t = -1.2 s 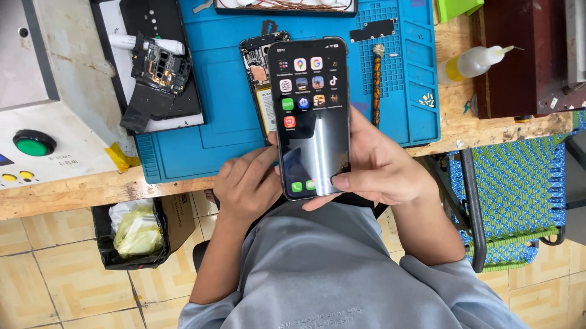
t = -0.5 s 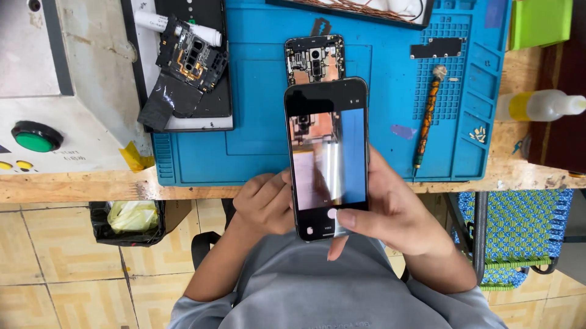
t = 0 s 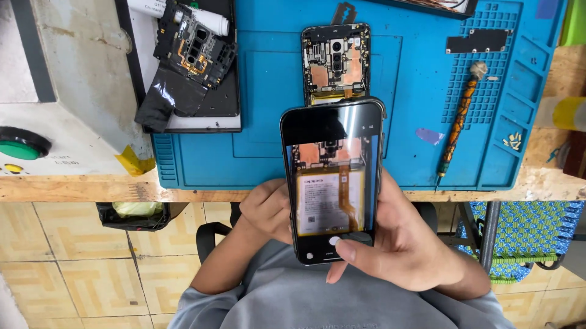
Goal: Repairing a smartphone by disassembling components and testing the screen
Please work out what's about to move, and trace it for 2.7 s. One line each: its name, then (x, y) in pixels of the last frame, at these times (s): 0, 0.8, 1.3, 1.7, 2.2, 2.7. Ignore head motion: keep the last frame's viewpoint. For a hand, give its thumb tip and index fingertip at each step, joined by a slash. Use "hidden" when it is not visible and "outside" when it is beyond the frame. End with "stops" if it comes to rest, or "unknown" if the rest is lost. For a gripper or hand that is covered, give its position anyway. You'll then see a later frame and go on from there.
black smartphone with lit screen: (333, 183) (341, 197) (350, 207) (352, 210) (352, 207) (353, 205)
left hand: (294, 221)/(300, 210) (289, 220)/(299, 206) (295, 231)/(300, 207) (298, 233)/(301, 207) (296, 221)/(297, 215) (295, 227)/(302, 208)
right hand: (337, 249)/(344, 150) (344, 276)/(344, 181) (349, 289)/(351, 195) (349, 291)/(353, 193) (348, 287)/(353, 196) (350, 292)/(351, 197)

